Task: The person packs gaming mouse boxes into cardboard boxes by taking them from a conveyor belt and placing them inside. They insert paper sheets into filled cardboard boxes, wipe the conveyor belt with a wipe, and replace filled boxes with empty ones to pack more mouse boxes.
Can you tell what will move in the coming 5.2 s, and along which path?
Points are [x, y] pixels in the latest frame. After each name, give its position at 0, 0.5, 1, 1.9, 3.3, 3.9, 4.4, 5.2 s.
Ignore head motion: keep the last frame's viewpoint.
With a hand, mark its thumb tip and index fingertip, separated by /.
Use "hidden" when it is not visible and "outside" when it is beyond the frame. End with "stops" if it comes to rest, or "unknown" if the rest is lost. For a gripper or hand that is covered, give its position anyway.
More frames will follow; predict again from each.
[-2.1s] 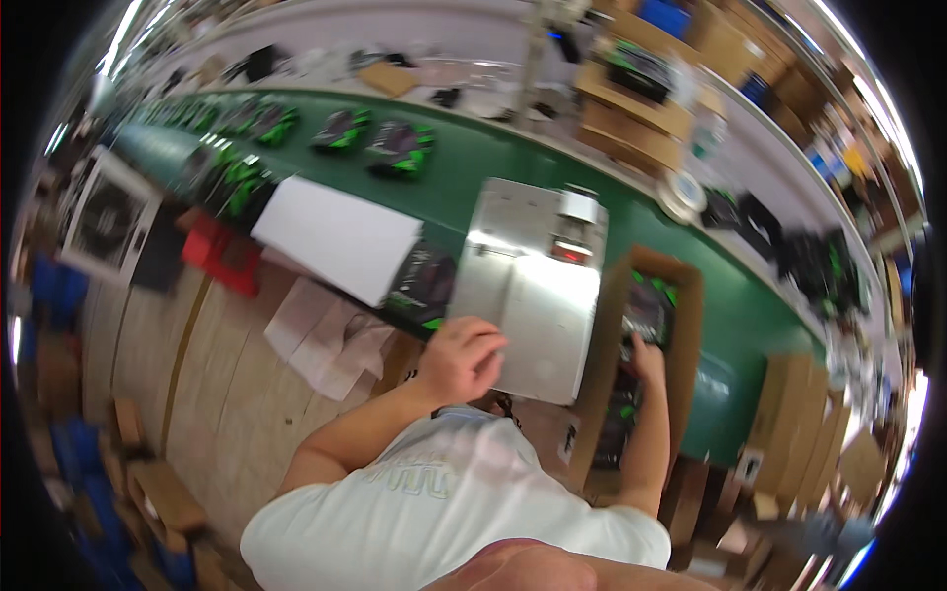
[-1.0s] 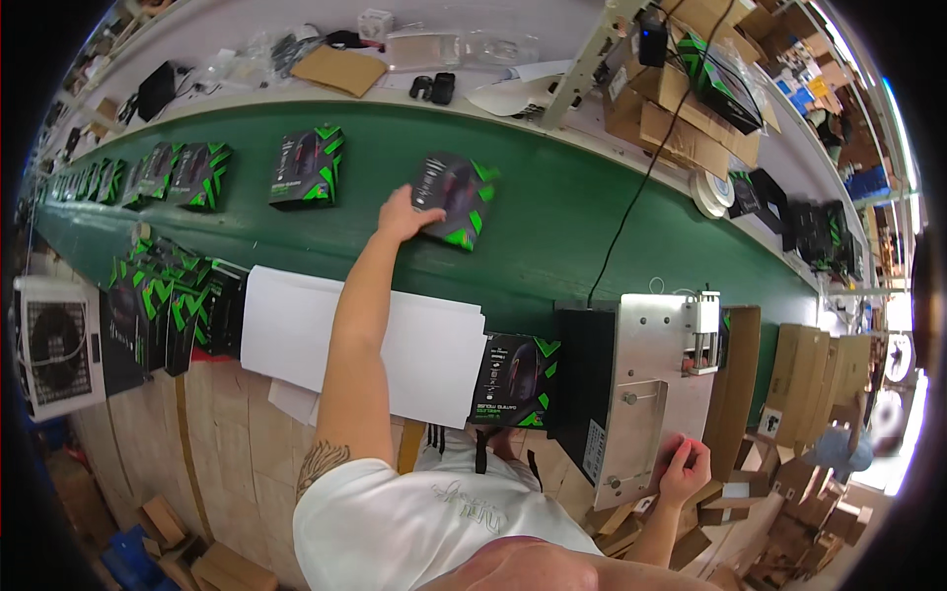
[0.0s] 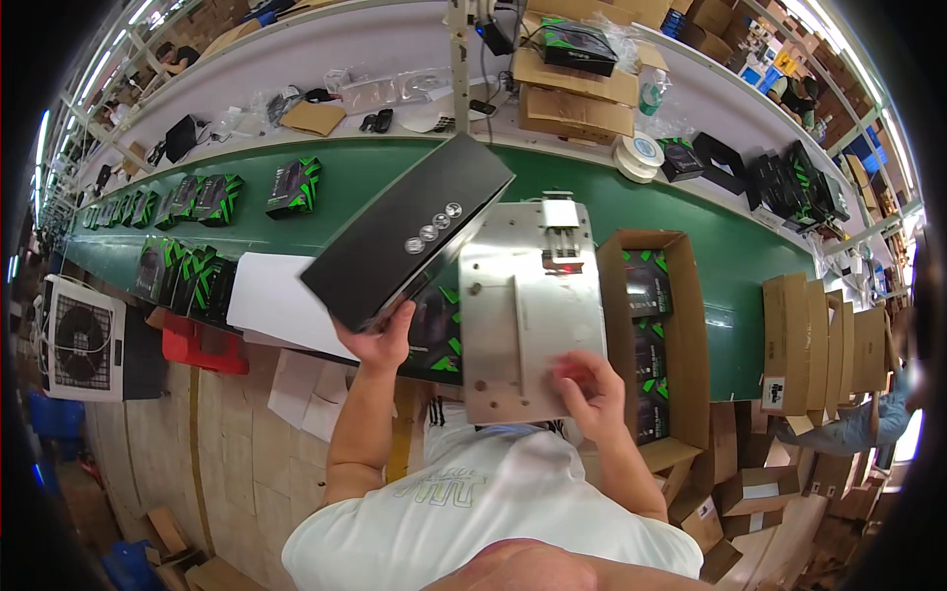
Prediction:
black and green gaming mouse box: [410, 232] [620, 341] [584, 367] [633, 365] [596, 367] [582, 364] [599, 378] [649, 357]
left hand: [408, 306]/[353, 271] [544, 366]/[537, 317] [553, 450]/[561, 413] [565, 383]/[586, 373] [458, 266]/[518, 238] [485, 258]/[516, 259] [560, 366]/[534, 316] [527, 393]/[535, 387]
right hand: [566, 380]/[576, 351] [622, 403]/[670, 338] [600, 427]/[611, 395] [682, 367]/[666, 336] [620, 414]/[641, 351] [621, 413]/[634, 357] [644, 413]/[652, 337] [632, 390]/[625, 389]

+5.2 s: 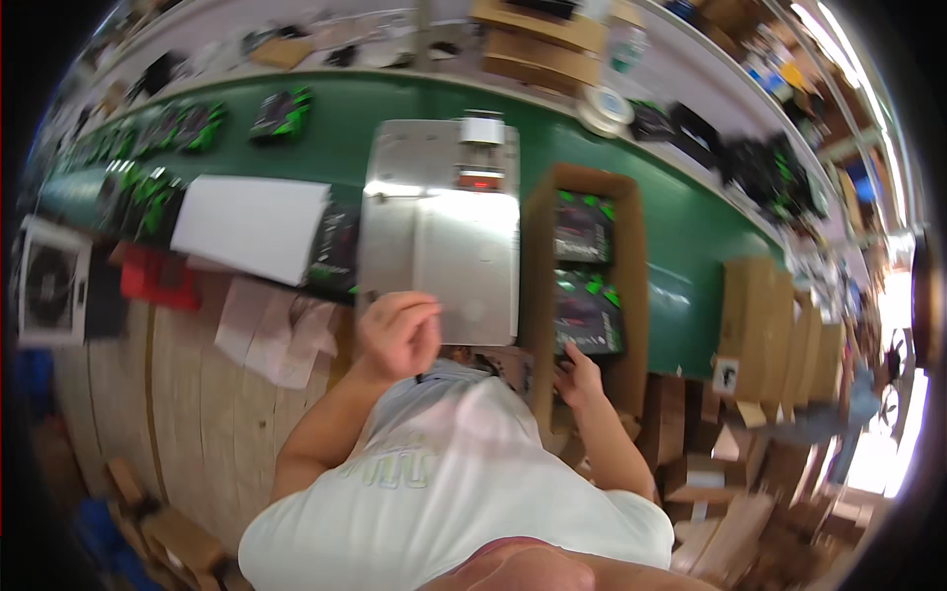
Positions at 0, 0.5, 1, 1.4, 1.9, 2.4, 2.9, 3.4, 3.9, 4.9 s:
black and green gaming mouse box: [587, 313] [590, 294] stops
black and green gaming mouse box: [336, 244] [336, 244] [380, 252] [346, 289] [263, 283] [459, 285] [490, 317] [481, 217] [542, 290] [494, 309]
left hand: [426, 317]/[433, 311] [326, 289]/[313, 275] [363, 266]/[374, 204] [339, 287]/[335, 263] [240, 312]/[212, 305] [402, 254]/[397, 210] [482, 408]/[510, 335] [452, 306]/[483, 253] [464, 311]/[493, 293] [498, 272]/[502, 223]
right hand: [566, 346]/[561, 346] [576, 331]/[575, 339] [487, 312]/[495, 321] [471, 317]/[482, 323] [463, 321]/[475, 328] [551, 320]/[542, 256] [533, 386]/[556, 326] [494, 305]/[502, 248] [620, 314]/[614, 287] [498, 376]/[530, 298]

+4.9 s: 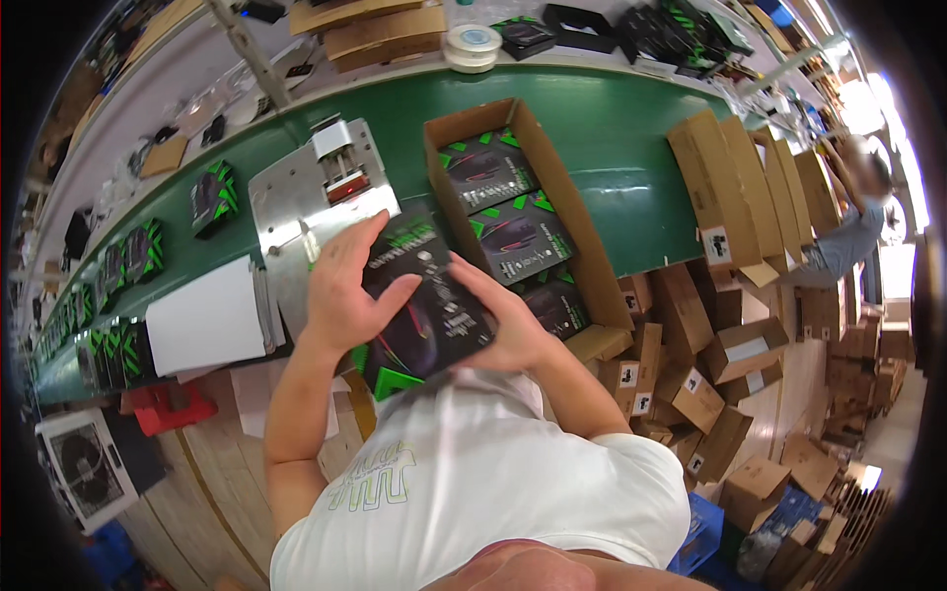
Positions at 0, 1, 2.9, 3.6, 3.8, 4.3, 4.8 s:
black and green gaming mouse box: [416, 303] [416, 311] [569, 288] [566, 305] [566, 305] [566, 305] hidden
white paper sheet: [206, 318] [206, 318] [206, 318] [213, 322] [204, 312] [188, 230] [539, 248]
left hand: [398, 269]/[380, 220] [358, 279]/[341, 237] unknown
right hand: [454, 363]/[449, 274] [484, 303]/[473, 250] [564, 289]/[580, 278] [380, 283]/[379, 269] [373, 283]/[373, 269] [382, 303]/[394, 268] [574, 347]/[588, 318]

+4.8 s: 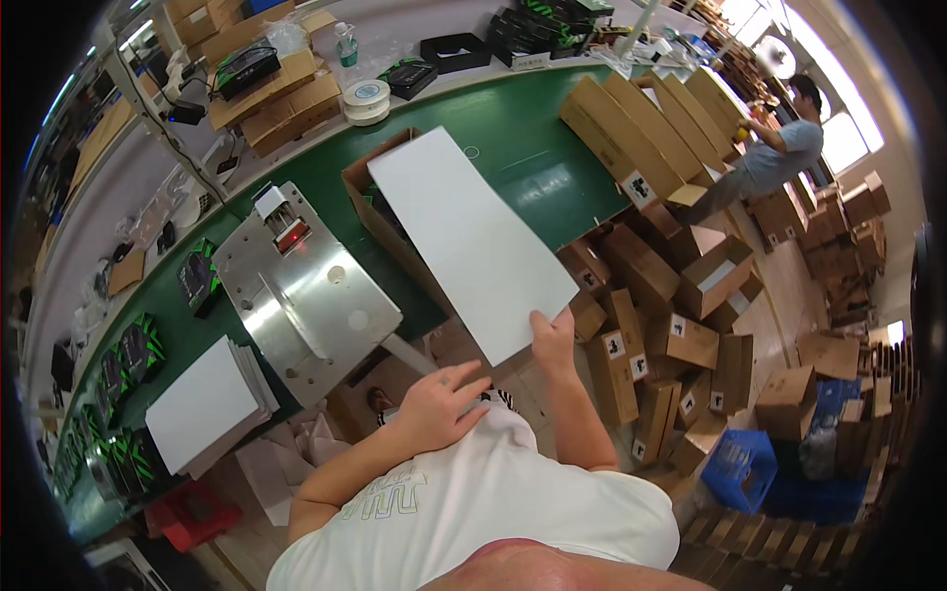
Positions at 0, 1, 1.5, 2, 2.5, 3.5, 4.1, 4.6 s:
white paper sheet: [471, 244] [448, 255] [534, 195] [638, 151] [654, 149] [654, 149] [654, 149] hidden
long brown cardboard box: [402, 222] [449, 248] [540, 184] [631, 147] stops
long brown cardboard box: [715, 275] [715, 275] [715, 275] [715, 275] [715, 275] [707, 286] [727, 262] [484, 209]
left hand: [482, 407]/[485, 382] [421, 291]/[411, 285] [509, 219]/[499, 202] [628, 153]/[621, 157] [582, 199]/[578, 183] [578, 237]/[578, 206] [414, 471]/[408, 475] [485, 444]/[482, 444]
right hand: [531, 313]/[534, 285] [569, 300]/[584, 268] [604, 269]/[611, 260] [557, 441]/[552, 451] [607, 345]/[601, 343] [712, 304]/[714, 303] [815, 257]/[822, 246] [596, 274]/[588, 266]

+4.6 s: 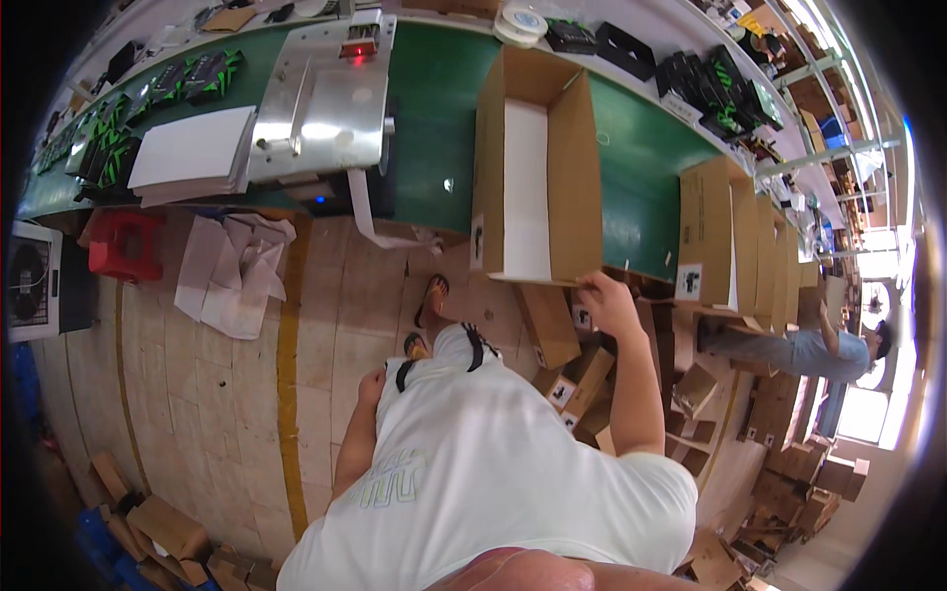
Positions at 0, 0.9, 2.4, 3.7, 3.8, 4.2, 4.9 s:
black and green gaming mouse box: hidden [314, 40] [315, 79] [336, 95] [362, 117] [338, 110] [405, 135]
long brown cardboard box: [536, 165] [520, 166] [470, 147] stops
left hand: [377, 371]/[376, 369] [255, 246]/[254, 241] [307, 86]/[304, 64] [324, 82]/[316, 47] [334, 111]/[330, 60] [330, 208]/[348, 143] [330, 152]/[354, 129]
right hand: [585, 297]/[584, 285] [483, 225]/[485, 202] [369, 145]/[376, 135] [442, 175]/[465, 156] [442, 171]/[471, 145] [381, 199]/[381, 141] [498, 170]/[503, 160]

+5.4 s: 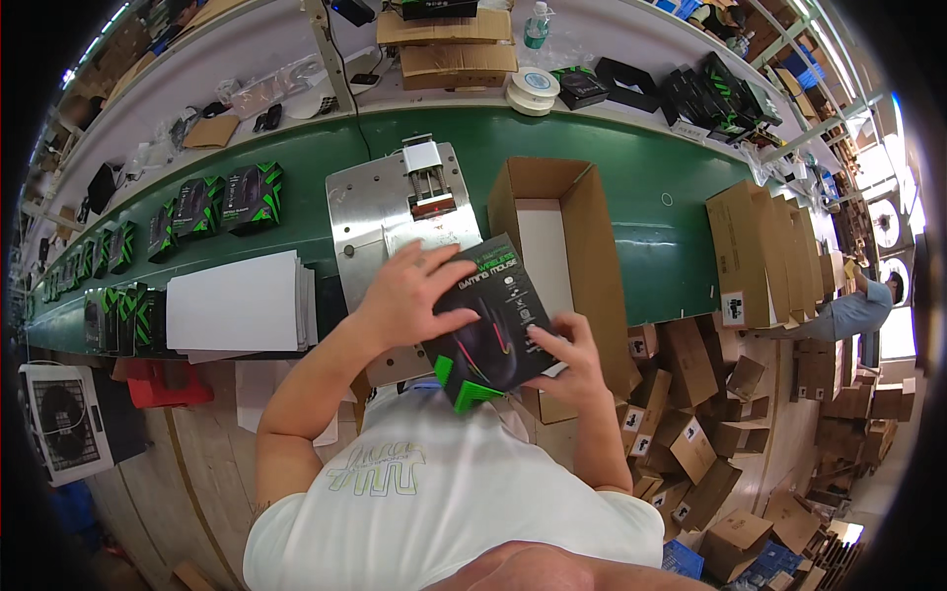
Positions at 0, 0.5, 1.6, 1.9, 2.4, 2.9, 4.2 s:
black and green gaming mouse box: [485, 322] [479, 303] [486, 325] [521, 335] [530, 315] [594, 209] [527, 220]
black and green gaming mouse box: [252, 197] [252, 197] [252, 197] [252, 197] [252, 197] [252, 197] [290, 188]
left hand: [465, 315]/[464, 264] [464, 267]/[461, 232] [296, 221]/[366, 265] [284, 284]/[416, 309] [504, 297]/[498, 225] [544, 436]/[561, 399] [290, 204]/[253, 209]
right hand: [523, 378]/[532, 331] [507, 366]/[508, 313] [548, 337]/[537, 284] [561, 350]/[563, 288] [608, 299]/[573, 277] [607, 242]/[613, 236] [485, 308]/[484, 304]

